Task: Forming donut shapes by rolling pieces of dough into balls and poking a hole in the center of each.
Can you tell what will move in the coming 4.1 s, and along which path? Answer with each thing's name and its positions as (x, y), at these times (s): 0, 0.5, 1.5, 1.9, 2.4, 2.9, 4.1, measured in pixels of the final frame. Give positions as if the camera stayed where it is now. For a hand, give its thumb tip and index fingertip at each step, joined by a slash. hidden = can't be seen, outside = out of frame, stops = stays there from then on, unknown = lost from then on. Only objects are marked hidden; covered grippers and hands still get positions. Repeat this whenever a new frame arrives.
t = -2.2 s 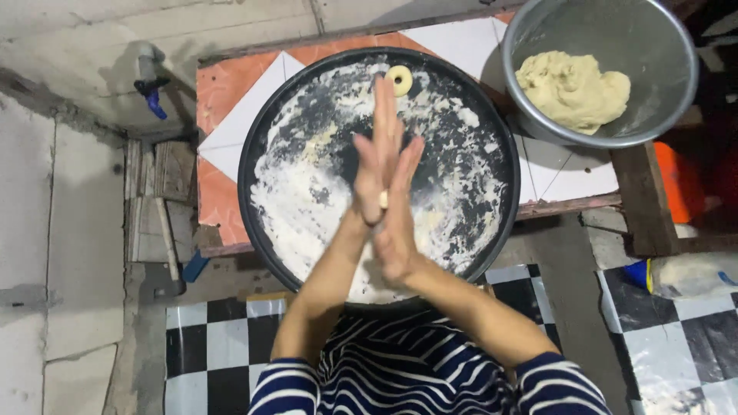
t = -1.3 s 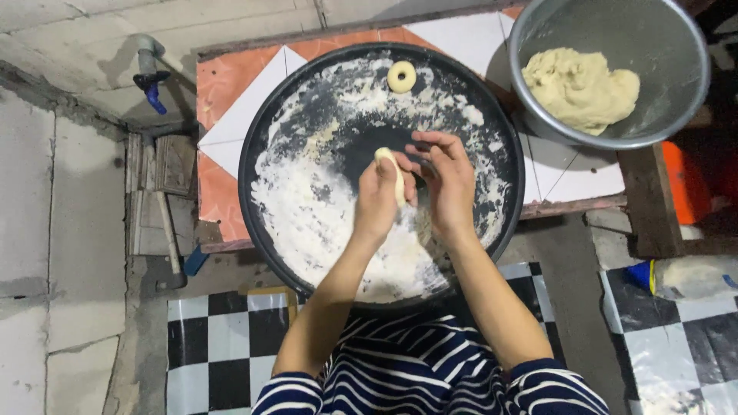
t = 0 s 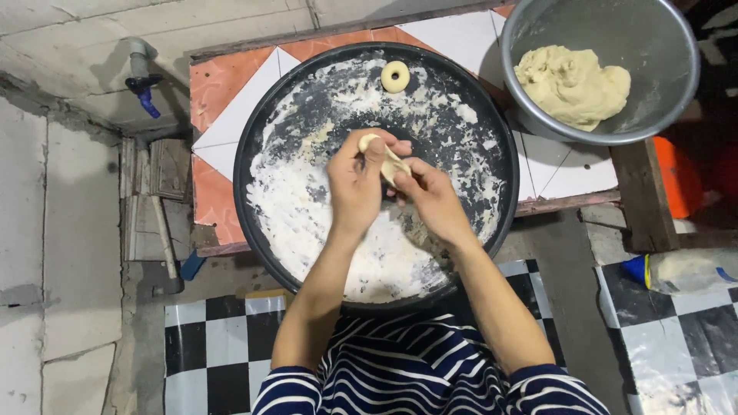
small piece of dough: (384, 159) (384, 157) (392, 156) (385, 166) (382, 165) (386, 165) (402, 183)
left hand: (377, 134)/(395, 141) (389, 136)/(385, 112) (365, 118)/(387, 109) (353, 120)/(382, 114) (387, 160)/(401, 158) (390, 160)/(395, 143) (359, 179)/(384, 144)
right hand: (396, 174)/(390, 177) (398, 169)/(392, 186) (402, 198)/(410, 176) (407, 212)/(400, 199) (433, 159)/(426, 149) (426, 165)/(420, 157) (404, 182)/(392, 175)

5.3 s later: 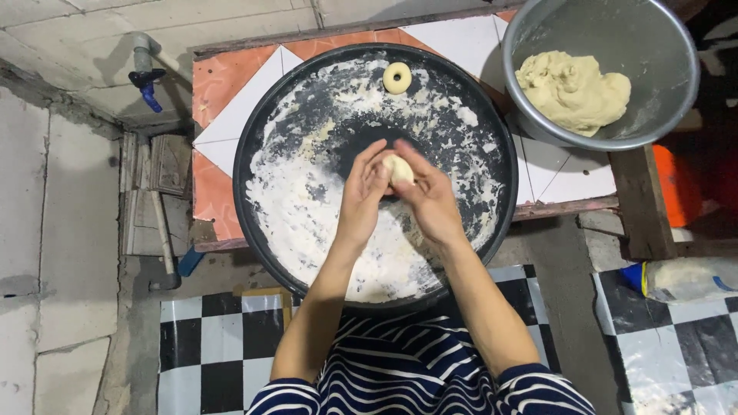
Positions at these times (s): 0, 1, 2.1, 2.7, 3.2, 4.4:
small piece of dough: (399, 171) (376, 171) (418, 171) (418, 180) (393, 177) (412, 163)
left hand: (388, 169)/(386, 144) (370, 169)/(385, 160) (384, 170)/(399, 155) (385, 173)/(400, 159) (393, 176)/(398, 163) (403, 214)/(385, 138)
right hand: (402, 173)/(400, 142) (396, 191)/(392, 162) (413, 166)/(411, 150) (418, 169)/(405, 169) (391, 204)/(413, 136) (411, 170)/(406, 148)

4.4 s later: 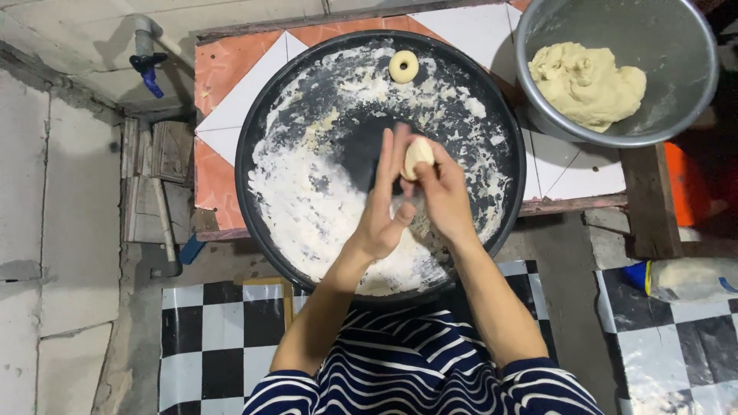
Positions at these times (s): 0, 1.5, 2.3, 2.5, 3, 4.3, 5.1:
small piece of dough: (419, 158) (359, 172) (410, 167) (423, 177) (414, 173) (410, 181) (341, 185)
left hand: (409, 210)/(392, 132) (361, 158)/(370, 159) (394, 179)/(397, 130) (380, 168)/(400, 141) (386, 172)/(399, 148) (411, 183)/(413, 149) (312, 158)/(345, 194)
right hand: (417, 165)/(412, 142) (407, 186)/(403, 151) (401, 169)/(398, 145) (416, 170)/(401, 172) (406, 176)/(408, 131) (405, 180)/(399, 154) (407, 182)/(398, 162)

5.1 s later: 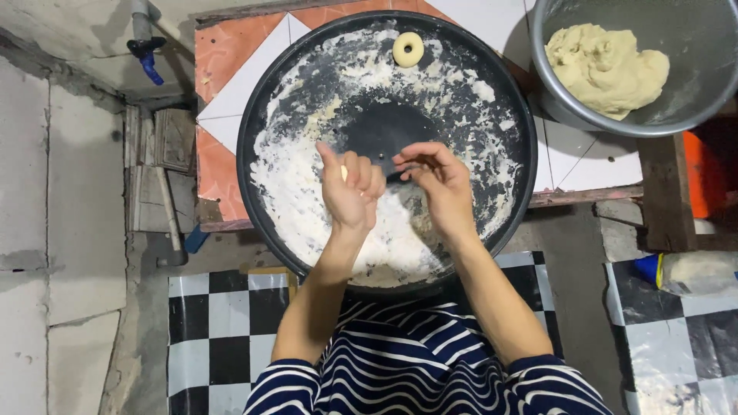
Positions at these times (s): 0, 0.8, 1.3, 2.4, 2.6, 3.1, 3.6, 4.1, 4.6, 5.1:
small piece of dough: (345, 174) (351, 164) (373, 159) (409, 173) (412, 159) (368, 161) (382, 163) (427, 157) (420, 150) (399, 157)
left hand: (315, 146)/(349, 184) (325, 132)/(357, 170) (368, 149)/(359, 108) (385, 154)/(405, 117) (421, 169)/(405, 116) (381, 155)/(387, 148) (390, 152)/(397, 145) (389, 172)/(409, 110) (391, 153)/(411, 129) (407, 162)/(406, 124)
right hand: (414, 172)/(405, 150) (403, 159)/(394, 143) (384, 169)/(390, 129) (404, 178)/(401, 153) (395, 182)/(400, 157) (423, 180)/(411, 143) (422, 159)/(413, 134) (427, 152)/(412, 146) (430, 148)/(409, 135) (395, 190)/(421, 119)

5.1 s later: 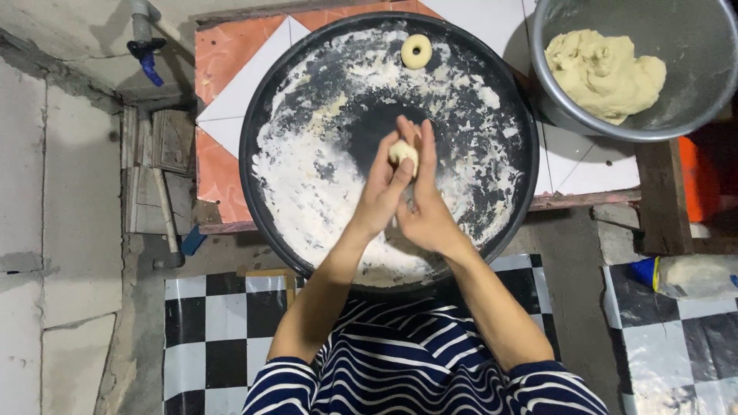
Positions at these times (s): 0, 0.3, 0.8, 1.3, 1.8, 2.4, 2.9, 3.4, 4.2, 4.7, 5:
small piece of dough: (402, 156) (387, 158) (369, 173) hidden hidden (380, 179) (387, 173) (454, 166) (434, 172) (408, 175) (383, 193)
left hand: (411, 160)/(410, 123) (392, 154)/(392, 129) (358, 140)/(373, 153) (362, 172)/(386, 107) (420, 197)/(427, 116) (386, 168)/(398, 167) (399, 170)/(396, 153) (413, 183)/(422, 148) (439, 204)/(415, 139) (412, 173)/(419, 152) (357, 149)/(382, 154)
right hand: (398, 188)/(425, 118) (406, 192)/(413, 134) (438, 173)/(431, 150) (376, 243)/(400, 157) (478, 187)/(509, 111) (469, 150)/(470, 139) (418, 180)/(414, 157) (438, 168)/(433, 155) (425, 170)/(414, 165) (409, 185)/(423, 127) (379, 202)/(391, 142)

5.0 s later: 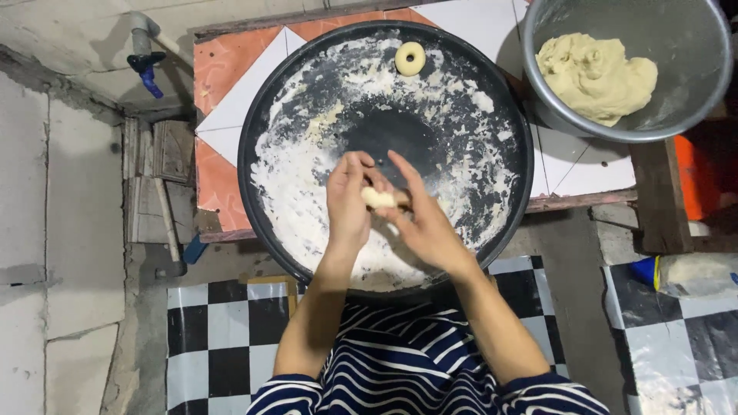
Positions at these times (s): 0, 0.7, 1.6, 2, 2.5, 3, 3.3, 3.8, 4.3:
small piece of dough: (379, 198) (398, 216) (412, 206) (388, 183) (396, 169) (395, 179) (390, 178) (381, 188) (370, 172)
left hand: (353, 156)/(377, 160) (365, 239)/(363, 133) (407, 198)/(402, 109) (387, 165)/(417, 175) (395, 162)/(417, 156) (386, 145)/(413, 168) (364, 144)/(393, 151) (345, 141)/(384, 135) (374, 165)/(388, 154)
right hand: (375, 208)/(385, 149) (438, 161)/(422, 88) (442, 161)/(428, 92) (451, 122)/(452, 98) (397, 180)/(385, 169) (409, 189)/(391, 182) (399, 205)/(414, 158) (398, 243)/(384, 220) (428, 164)/(423, 154)

